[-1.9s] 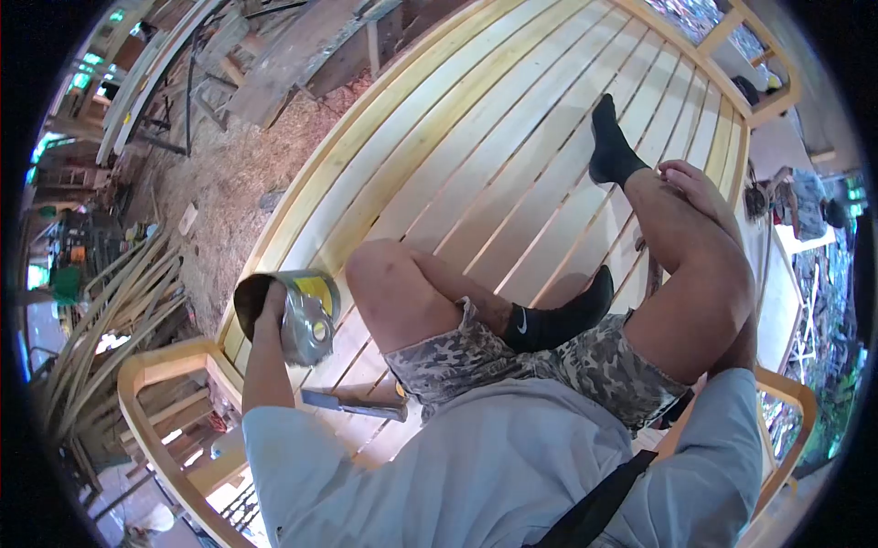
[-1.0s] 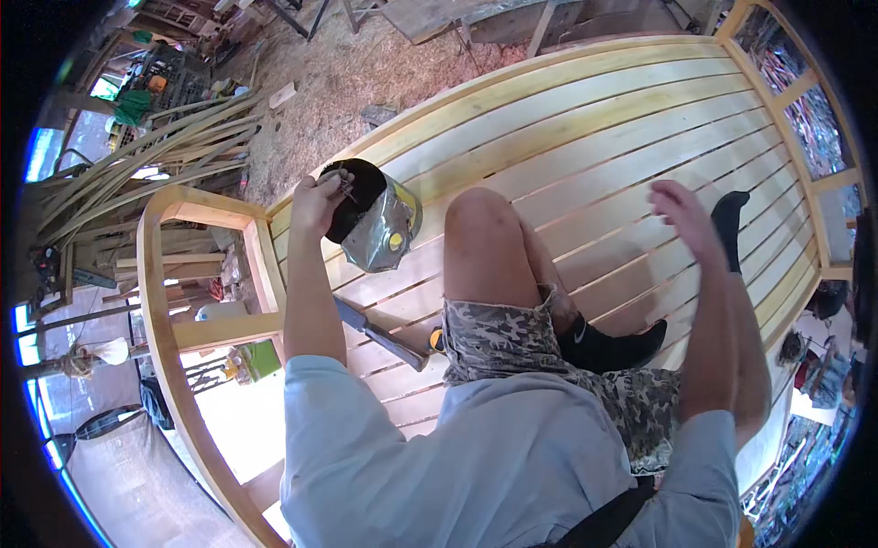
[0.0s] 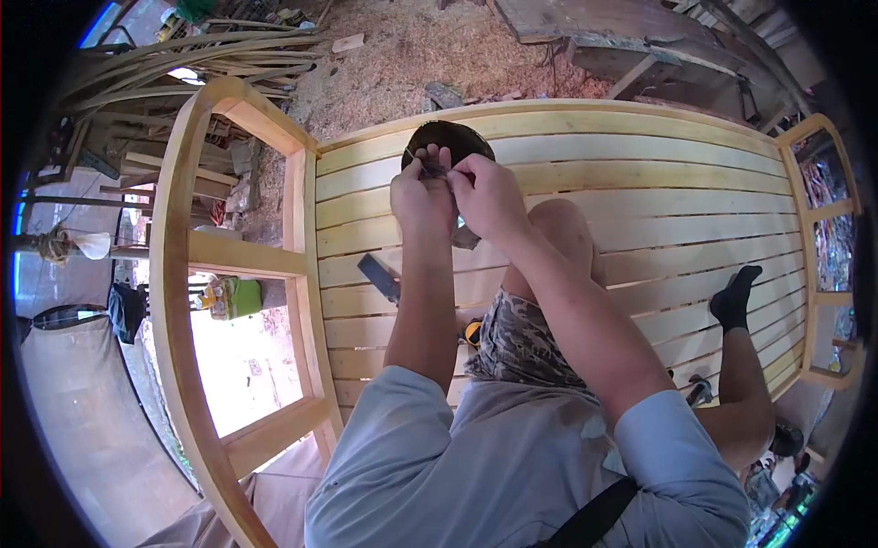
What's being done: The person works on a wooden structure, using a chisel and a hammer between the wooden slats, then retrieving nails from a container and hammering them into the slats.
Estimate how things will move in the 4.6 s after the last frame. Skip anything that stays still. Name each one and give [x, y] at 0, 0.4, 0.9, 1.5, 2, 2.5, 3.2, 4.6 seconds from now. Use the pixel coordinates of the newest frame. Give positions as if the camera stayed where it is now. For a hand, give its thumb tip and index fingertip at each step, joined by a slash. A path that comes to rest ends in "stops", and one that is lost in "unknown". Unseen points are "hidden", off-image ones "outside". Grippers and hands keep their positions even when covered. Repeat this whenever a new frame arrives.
green and yellow tin can: [453, 171] [453, 171] [453, 171] [453, 171] [442, 191] [414, 199] [419, 200] [452, 184]
bunch of nails: [434, 170] [402, 155] [502, 184] [623, 234] [635, 267] [628, 268] [638, 290] [563, 224]
left hand: [411, 160]/[419, 150] [391, 145]/[395, 142] [571, 217]/[569, 212] [613, 217]/[624, 187] [454, 170]/[441, 163] [439, 194]/[431, 193] [446, 207]/[439, 204] [437, 145]/[431, 144]
right hand: [452, 174]/[458, 175] [468, 157]/[474, 162] [578, 191]/[561, 182] [638, 211]/[630, 193] [642, 242]/[632, 239] [635, 248]/[628, 245] [645, 275]/[640, 265] [583, 197]/[555, 187]

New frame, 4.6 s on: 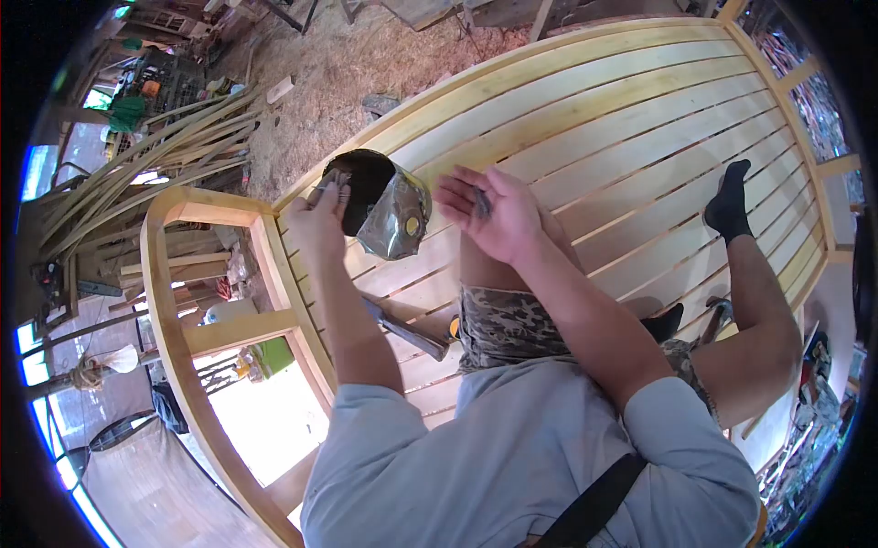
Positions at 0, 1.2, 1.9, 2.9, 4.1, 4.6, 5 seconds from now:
claw hammer with wooden handle: [715, 322] [715, 322] [715, 322] [715, 322] [714, 323] [680, 234] [626, 143]
bunch of nails: [481, 204] [637, 177] [737, 204] [636, 160] hidden hidden hidden
single nail: hidden hidden hidden [670, 177] [575, 68] stops
left hand: [336, 183]/[332, 183] [627, 145]/[644, 134] [734, 173]/[750, 176] [651, 160]/[637, 169] [580, 71]/[578, 69] stops
right hand: [494, 168]/[457, 172] [709, 195]/[702, 175] [753, 224]/[752, 218] [686, 171]/[681, 181] [696, 319]/[708, 330] [677, 238]/[683, 225] [633, 179]/[636, 185]

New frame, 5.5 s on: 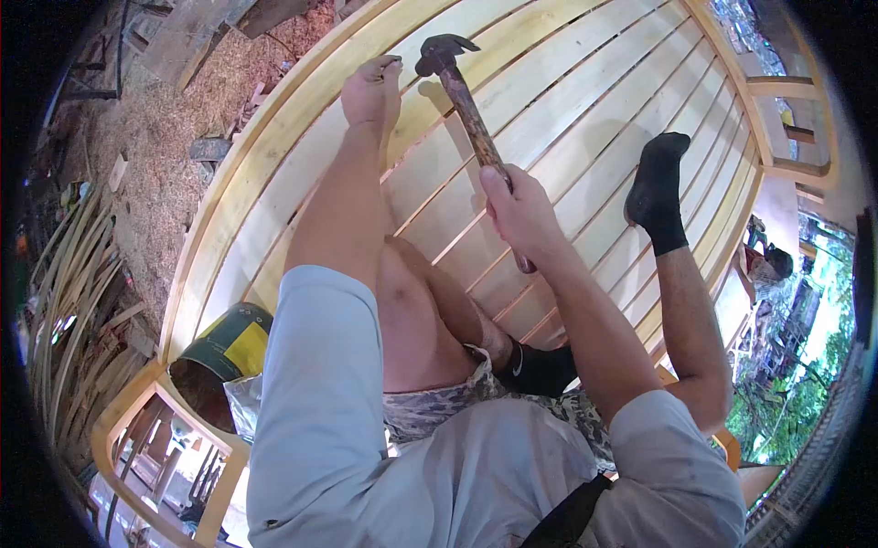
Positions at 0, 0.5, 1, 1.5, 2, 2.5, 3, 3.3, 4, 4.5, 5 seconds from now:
claw hammer with wooden handle: [475, 130] [443, 103] [465, 109] [610, 243] [639, 323] [632, 312] [650, 319] [666, 299] [537, 205] [514, 177] [502, 167]
bunch of nails: hidden hidden hidden [486, 200] [562, 314] [534, 284] hidden hidden hidden hidden hidden
single nail: hidden hidden hidden hidden hidden [562, 296] [588, 287] [531, 145] [427, 92] stops
left hand: [398, 63]/[393, 59] [395, 64]/[395, 61] [395, 64]/[388, 66] [469, 156]/[492, 158] [553, 275]/[572, 287] [533, 251]/[533, 276] [581, 287]/[575, 290] [542, 159]/[526, 152] [436, 96]/[429, 93] stops
right hand: [485, 170]/[490, 194] [459, 135]/[471, 155] [473, 162]/[478, 174] [527, 244]/[533, 232] [573, 315]/[569, 299] [575, 307]/[572, 309] [604, 300]/[593, 307] [613, 285]/[607, 281] [518, 244]/[521, 244] [496, 180]/[502, 193] [493, 176]/[500, 191]

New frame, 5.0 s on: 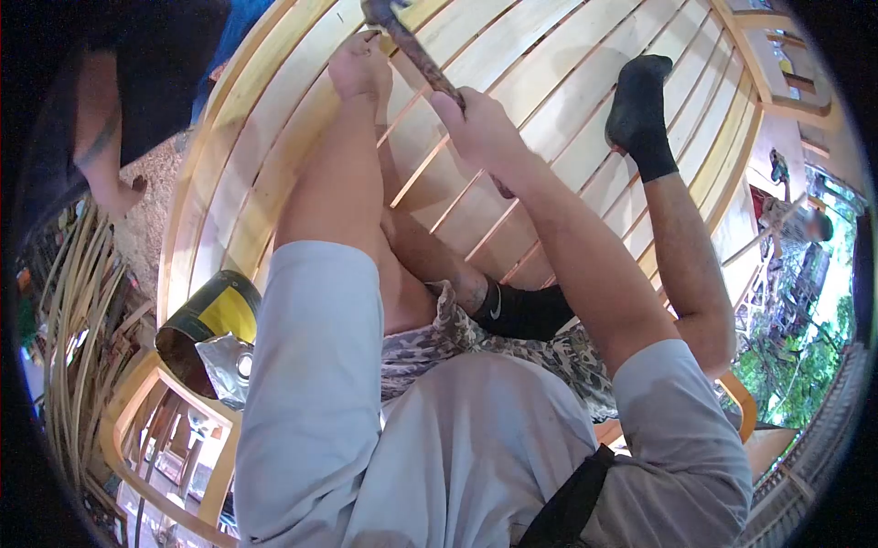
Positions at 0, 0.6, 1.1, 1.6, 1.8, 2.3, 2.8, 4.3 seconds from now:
claw hammer with wooden handle: [428, 71] [473, 102] [589, 213] [595, 224] [590, 225] [580, 222] [613, 214] [472, 95]
bunch of nails: hidden hidden [518, 218] [537, 231] [540, 229] [511, 217] hidden hidden
single nail: hidden hidden hidden hidden hidden hidden [576, 212] [409, 52]
left hand: [378, 36]/[377, 35] [357, 48]/[366, 44] [510, 203]/[486, 204] [532, 222]/[517, 225] [533, 218]/[520, 230] [496, 182]/[514, 196] [559, 197]/[551, 198] [417, 55]/[416, 52]
right hand: [434, 91]/[452, 111] [458, 149]/[470, 155] [554, 231]/[553, 226] [563, 241]/[558, 242] [557, 243]/[553, 236] [544, 238]/[542, 236] [578, 217]/[575, 223] [480, 115]/[490, 131]

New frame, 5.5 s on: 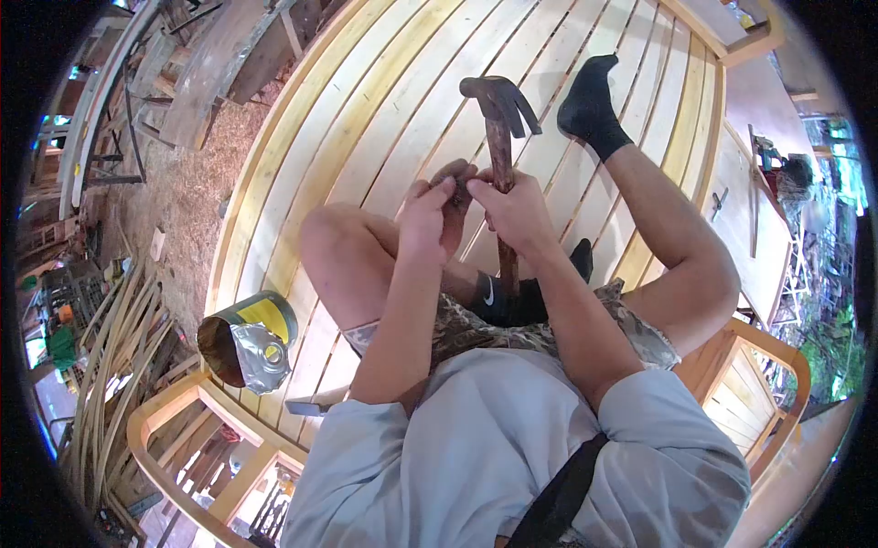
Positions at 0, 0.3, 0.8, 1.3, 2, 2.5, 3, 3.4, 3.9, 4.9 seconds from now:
claw hammer with wooden handle: [501, 162] [506, 163] [534, 169] [544, 165] [512, 121] [465, 137] [466, 136] [461, 140] [442, 125] [529, 164]
bunch of nails: [460, 195] [463, 196] [491, 193] hidden hidden hidden hidden hidden hidden [479, 190]
single nail: hidden hidden hidden [506, 177] [417, 117] [424, 123] [423, 122] [421, 126] hidden hidden
left hand: [447, 179]/[453, 171] [464, 186]/[472, 177] [482, 179]/[473, 182] [497, 176]/[486, 190] [423, 119]/[421, 118] [428, 124]/[425, 122] [427, 124]/[426, 122] [425, 128]/[425, 126] [384, 138]/[390, 149] [477, 169]/[473, 173]
right hand: [473, 186]/[481, 188] [482, 191]/[487, 195] [507, 183]/[507, 189] [515, 185]/[513, 192] [501, 159]/[506, 152] [474, 168]/[485, 172] [473, 160]/[488, 169] [468, 158]/[488, 169] [455, 145]/[479, 153] [499, 186]/[502, 191]

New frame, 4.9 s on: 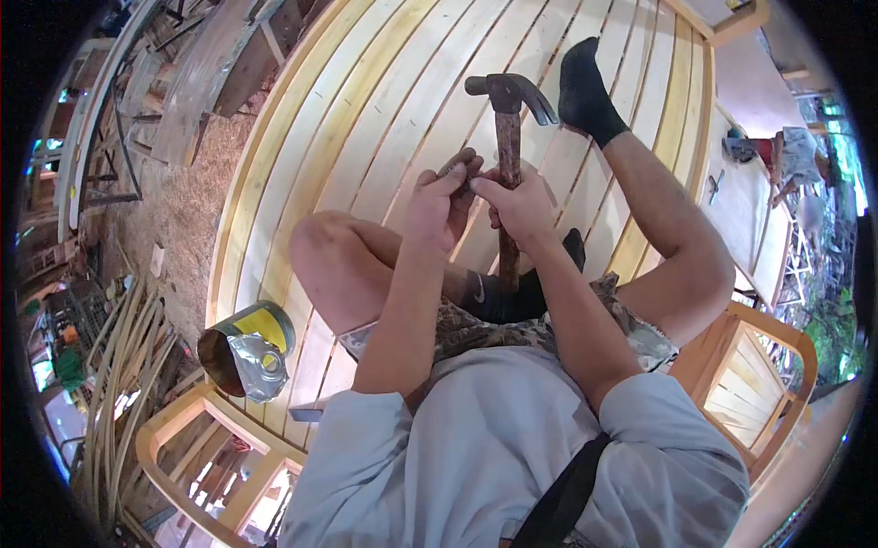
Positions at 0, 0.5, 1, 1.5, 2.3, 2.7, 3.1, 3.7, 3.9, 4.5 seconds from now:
claw hammer with wooden handle: [509, 158] [518, 164] [510, 166] [517, 141] [498, 164] [489, 157] [493, 144] [502, 182] [498, 180] [517, 179]
single nail: hidden [480, 183] [485, 184] [439, 134] [442, 136] hidden hidden hidden hidden hidden
left hand: [457, 167]/[453, 171] [452, 181]/[443, 193] [477, 173]/[465, 184] [445, 135]/[443, 131] [445, 137]/[442, 134] [402, 129]/[401, 139] [293, 306]/[305, 322] [351, 447]/[361, 447] stops
right hand: [480, 182]/[484, 187] [492, 190]/[495, 196] [495, 187]/[499, 191] [528, 178]/[532, 177] [504, 179]/[514, 191] [500, 176]/[514, 184] [500, 164]/[511, 176] [490, 191]/[499, 208] [484, 193]/[492, 207] [506, 190]/[521, 203]

